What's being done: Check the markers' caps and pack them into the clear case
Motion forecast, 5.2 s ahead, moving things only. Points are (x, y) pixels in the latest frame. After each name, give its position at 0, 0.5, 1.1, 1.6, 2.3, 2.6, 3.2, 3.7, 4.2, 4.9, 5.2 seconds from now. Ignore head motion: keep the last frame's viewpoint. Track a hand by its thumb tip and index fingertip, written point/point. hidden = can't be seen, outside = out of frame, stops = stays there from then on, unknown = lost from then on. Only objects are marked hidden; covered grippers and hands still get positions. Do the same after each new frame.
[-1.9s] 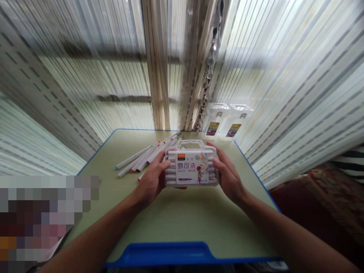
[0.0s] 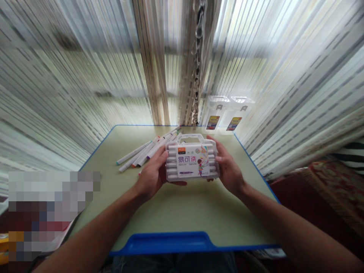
flat marker case with white label: (192, 160) (192, 160) (193, 161) (193, 161) (191, 156) (193, 151) (192, 150) (195, 155) (190, 154) (187, 152) (176, 147)
left hand: (169, 153)/(177, 145) (172, 152)/(178, 145) (173, 153)/(178, 145) (174, 153)/(179, 146) (178, 160)/(180, 146) (173, 158)/(174, 146) (176, 162)/(173, 146) (177, 153)/(180, 142) (168, 153)/(174, 150) (196, 172)/(188, 141) (165, 152)/(171, 138)
right hand: (214, 159)/(207, 137) (212, 160)/(207, 138) (211, 151)/(205, 140) (212, 150)/(205, 140) (212, 150)/(205, 143) (206, 157)/(208, 144) (207, 158)/(207, 144) (205, 147)/(201, 156) (209, 147)/(201, 150) (193, 186)/(194, 151) (208, 162)/(201, 149)

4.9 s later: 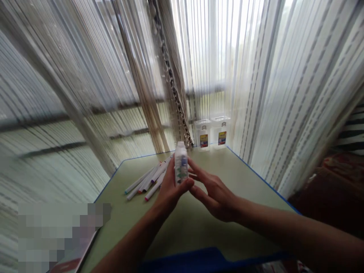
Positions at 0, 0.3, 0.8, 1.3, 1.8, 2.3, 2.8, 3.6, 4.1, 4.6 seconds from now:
flat marker case with white label: (181, 163) (173, 163) (185, 170) (183, 161) (208, 150) (215, 141) (219, 146) (220, 147) stops
left hand: (190, 177)/(182, 156) (164, 167)/(169, 157) (170, 164)/(176, 166) (179, 168)/(176, 159) (208, 172)/(206, 152) (209, 144)/(203, 140) (210, 149)/(209, 146) (211, 151)/(209, 148) (205, 154)/(202, 148) (205, 126)/(202, 121)
right hand: (189, 190)/(184, 159) (199, 168)/(192, 158) (199, 162)/(191, 156) (201, 160)/(196, 144) (199, 163)/(195, 153) (226, 141)/(220, 138) (227, 147)/(222, 139) (228, 149)/(223, 142) (231, 144)/(228, 137) (214, 125)/(209, 120)

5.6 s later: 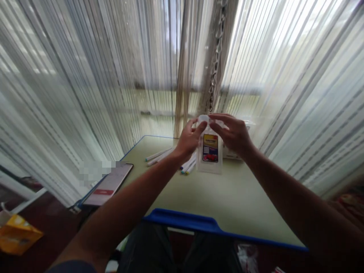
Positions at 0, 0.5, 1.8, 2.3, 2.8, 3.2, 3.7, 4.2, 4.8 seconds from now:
tall clear plastic case: (210, 146) (189, 153) (195, 158) (203, 156) (210, 155) (219, 149) (221, 153) (221, 152) (219, 148)
left hand: (207, 118)/(204, 118) (204, 144)/(200, 141) unknown
right hand: (210, 124)/(208, 116) (205, 149)/(206, 142) (216, 145)/(208, 144) (219, 143)/(212, 149) (237, 133)/(215, 146) (249, 125)/(227, 140) (244, 125)/(225, 141) (230, 130)/(225, 141) (227, 138)/(225, 141)

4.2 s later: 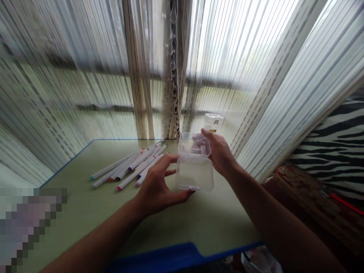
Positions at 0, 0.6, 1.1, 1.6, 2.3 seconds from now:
tall clear plastic case: (195, 171) (191, 160) (185, 149) (184, 155) (181, 176)
left hand: (192, 191)/(186, 163) (189, 176)/(178, 164) (177, 157)/(168, 150) (177, 159)/(172, 150) (171, 154)/(176, 148)
right hand: (202, 127)/(197, 141) (199, 137)/(197, 141) (200, 135)/(203, 141) (203, 156)/(199, 159) (194, 195)/(186, 185)

